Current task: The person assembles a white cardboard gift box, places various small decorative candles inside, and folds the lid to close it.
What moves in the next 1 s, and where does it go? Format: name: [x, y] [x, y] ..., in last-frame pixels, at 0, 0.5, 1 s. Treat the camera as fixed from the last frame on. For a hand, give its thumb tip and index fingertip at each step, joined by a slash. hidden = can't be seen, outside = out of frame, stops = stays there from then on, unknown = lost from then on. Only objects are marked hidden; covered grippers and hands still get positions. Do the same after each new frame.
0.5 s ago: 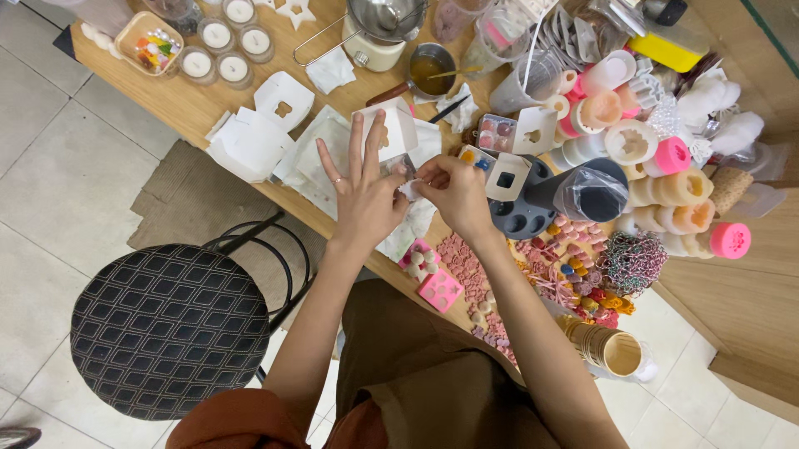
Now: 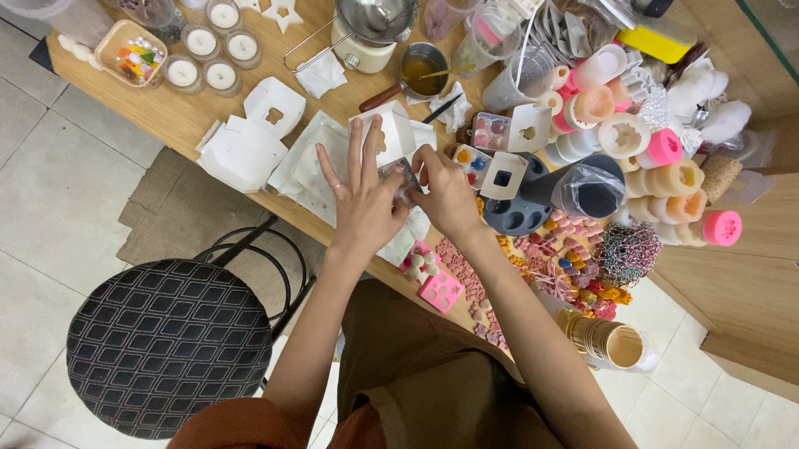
white cardboard gift box with candles: [393, 155] [394, 150] [428, 178]
left hand: [398, 204]/[400, 188] [406, 201]/[408, 187] [426, 206]/[410, 207]
right hand: [412, 193]/[419, 171] [415, 187]/[435, 161] [678, 310]/[675, 296]

